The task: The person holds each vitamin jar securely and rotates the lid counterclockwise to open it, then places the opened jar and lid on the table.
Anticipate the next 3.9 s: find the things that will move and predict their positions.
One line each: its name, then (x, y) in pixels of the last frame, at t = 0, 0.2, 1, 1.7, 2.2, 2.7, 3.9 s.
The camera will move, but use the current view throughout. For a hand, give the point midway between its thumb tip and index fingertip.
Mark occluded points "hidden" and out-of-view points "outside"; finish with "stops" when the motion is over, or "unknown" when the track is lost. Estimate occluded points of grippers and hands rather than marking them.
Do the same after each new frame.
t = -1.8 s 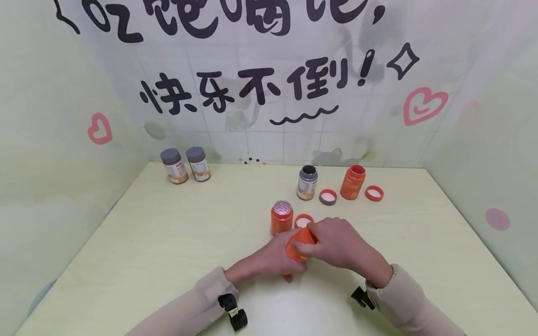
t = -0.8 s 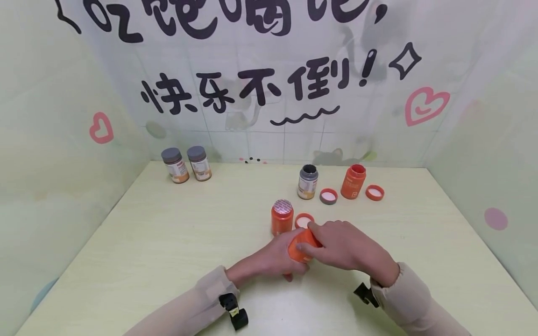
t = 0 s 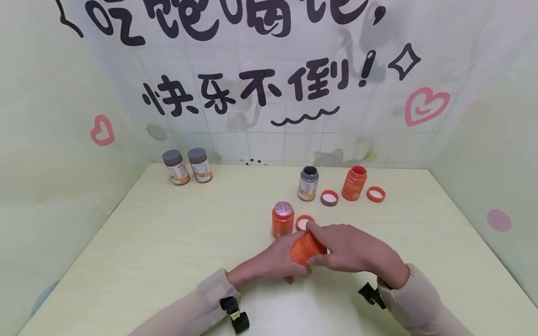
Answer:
orange vitamin jar: (300, 252) (300, 251) (301, 249) (299, 251) (301, 251) (300, 251) (254, 241)
orange jar lid: (314, 243) (315, 244) (316, 239) (315, 238) (316, 243) (315, 240) (324, 232)
left hand: (306, 258) (308, 255) (307, 257) (307, 255) (306, 259) (307, 258) (254, 254)
right hand: (302, 250) (300, 250) (308, 249) (298, 243) (308, 250) (300, 246) (310, 236)

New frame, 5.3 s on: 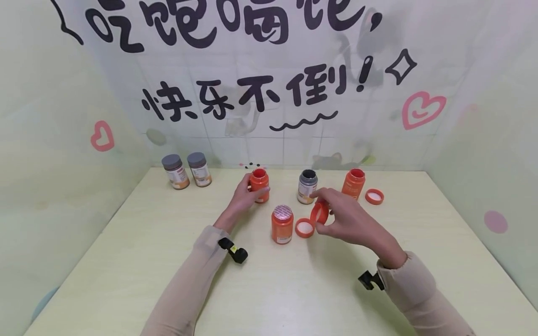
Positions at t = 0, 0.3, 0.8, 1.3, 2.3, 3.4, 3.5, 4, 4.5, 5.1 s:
orange jar lid: (319, 214) (312, 197) (292, 182) (281, 193) stops
gray vitamin jar with white label: (177, 175) (177, 175) (177, 175) (177, 175) (177, 175) (177, 175) (176, 173) (177, 174) (173, 177) (209, 202)
gray jar lid: (171, 161) (171, 161) (171, 161) (171, 161) (171, 161) (171, 161) (171, 161) (171, 162) (169, 165) (211, 187)
left hand: (256, 180) (256, 181) (252, 185) (229, 171) (228, 169) (178, 172) (168, 170) (170, 165) (170, 170) (210, 195)
right hand: (305, 212) (296, 199) (278, 184) (269, 194) (276, 209) (284, 211) (289, 215) (300, 230) (300, 224) (300, 229)

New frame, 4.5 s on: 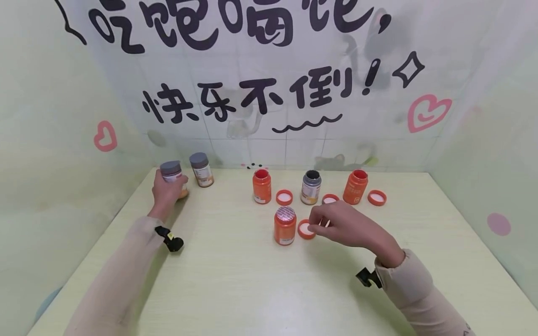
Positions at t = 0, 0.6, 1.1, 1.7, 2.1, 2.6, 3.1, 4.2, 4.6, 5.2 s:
gray vitamin jar with white label: (175, 180) (211, 207) (245, 233) (281, 252) (299, 256) (298, 258) stops
gray jar lid: (171, 168) (214, 192) (253, 219) (292, 238) (309, 245) (308, 246) (305, 246) (309, 251) stops
left hand: (171, 172) (212, 199) (249, 230) (290, 248) (308, 255) (305, 258) (303, 260) stops
right hand: (304, 232) (303, 237) (300, 237) (292, 230) (303, 245) (302, 247) (297, 248) (292, 249) (299, 251) (292, 249)

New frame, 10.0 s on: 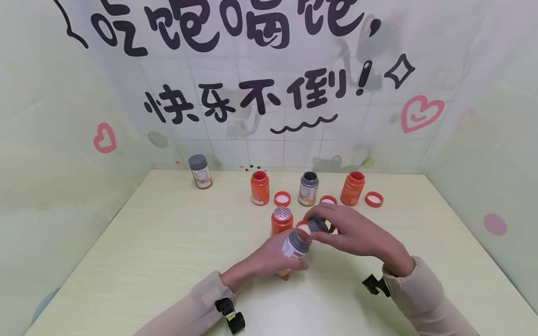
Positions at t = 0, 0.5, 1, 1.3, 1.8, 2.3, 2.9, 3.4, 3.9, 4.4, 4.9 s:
gray vitamin jar with white label: (294, 248) (297, 248) (308, 245) (317, 229) (319, 220) (324, 223) (329, 222) (330, 231) stops
gray jar lid: (318, 225) (318, 225) (323, 220) (337, 204) (349, 198) (347, 209) (350, 213) (349, 216) (345, 233) stops
left hand: (299, 252) (299, 248) (311, 241) (318, 227) (316, 216) (316, 220) (320, 221) (321, 229) (318, 228) (300, 205) (193, 168)
right hand: (301, 231) (301, 230) (307, 224) (321, 210) (335, 202) (337, 211) (333, 218) (333, 220) (333, 233) (331, 233) (337, 234)

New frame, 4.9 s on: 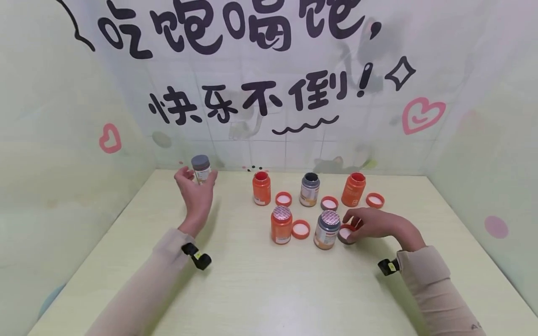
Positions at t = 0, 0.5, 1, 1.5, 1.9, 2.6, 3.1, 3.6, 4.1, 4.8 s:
gray-capped vitamin jar with white label: (202, 170) (205, 169) (205, 170) (218, 185) (233, 209) (274, 250) (314, 255) (312, 253) (307, 252) (305, 250)
left hand: (196, 168) (200, 166) (200, 165) (215, 180) (232, 205) (279, 253) (321, 257) (323, 256) (316, 258) (313, 260)
right hand: (337, 234) (338, 232) (338, 230) (337, 229) (339, 221) (342, 210) (316, 230) (312, 251) (307, 248) (300, 253)

